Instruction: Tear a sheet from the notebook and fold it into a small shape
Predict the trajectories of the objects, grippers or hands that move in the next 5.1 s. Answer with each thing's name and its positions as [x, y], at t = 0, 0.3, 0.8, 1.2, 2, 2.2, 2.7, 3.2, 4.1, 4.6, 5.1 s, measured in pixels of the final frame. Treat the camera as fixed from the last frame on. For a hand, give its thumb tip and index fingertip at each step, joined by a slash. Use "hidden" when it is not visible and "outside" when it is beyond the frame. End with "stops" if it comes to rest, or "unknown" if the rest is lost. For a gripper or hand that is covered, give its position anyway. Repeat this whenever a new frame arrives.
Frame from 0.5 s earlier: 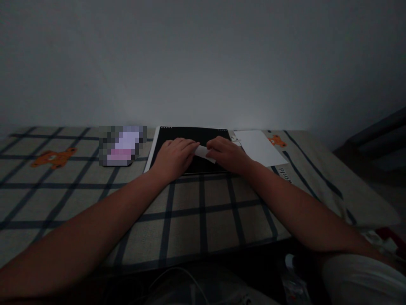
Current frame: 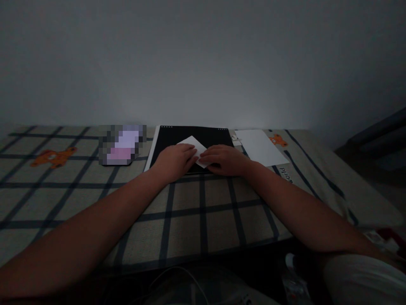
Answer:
left hand: [197, 158]/[197, 152] [197, 160]/[199, 150] [197, 161]/[202, 151] [196, 159]/[200, 146] [197, 164]/[199, 149] [199, 164]/[200, 153] [193, 154]/[196, 146] [188, 159]/[196, 149] [195, 159]/[196, 150] [197, 166]/[195, 150] [196, 167]/[195, 152]
right hand: [208, 166]/[199, 165] [208, 169]/[200, 167] [206, 166]/[198, 164] [206, 165]/[199, 159] [210, 164]/[201, 155] [210, 163]/[201, 155] [209, 162]/[202, 150] [209, 163]/[207, 158] [217, 155]/[212, 155] [221, 157]/[218, 155] [218, 155]/[213, 155]

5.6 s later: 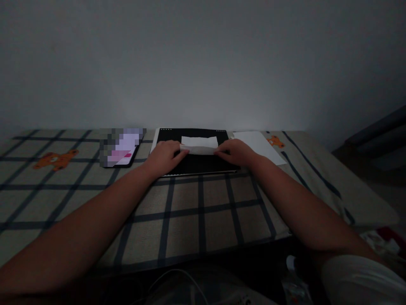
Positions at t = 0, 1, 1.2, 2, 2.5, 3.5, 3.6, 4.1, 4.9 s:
small folded white paper: [199, 147] [200, 148] [199, 148] [192, 151] [191, 153] stops
left hand: [188, 151]/[186, 153] [196, 164]/[203, 149] [196, 166]/[200, 150] [192, 158]/[192, 149] [192, 159]/[193, 149] [194, 162]/[197, 150] [194, 163]/[197, 150] [195, 165]/[196, 150] [197, 165]/[198, 150]
right hand: [215, 153]/[218, 157] [211, 155]/[218, 160] [209, 156]/[213, 159] [208, 164]/[201, 164] [208, 161]/[200, 159] stops

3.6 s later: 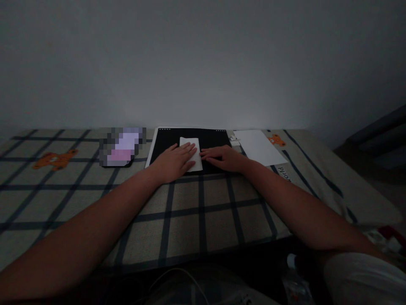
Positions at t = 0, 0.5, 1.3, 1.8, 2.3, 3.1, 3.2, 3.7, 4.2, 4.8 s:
right hand: [207, 161]/[198, 161] [206, 160]/[198, 160] [207, 160]/[198, 160] [207, 150]/[201, 137] [210, 158]/[202, 157] [209, 163]/[201, 163] stops

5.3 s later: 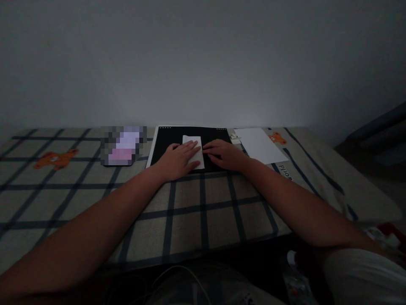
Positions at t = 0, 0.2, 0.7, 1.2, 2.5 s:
right hand: [210, 157]/[200, 154] [206, 158]/[200, 156] [202, 160]/[198, 148] [201, 160]/[197, 145] [200, 161]/[198, 158]

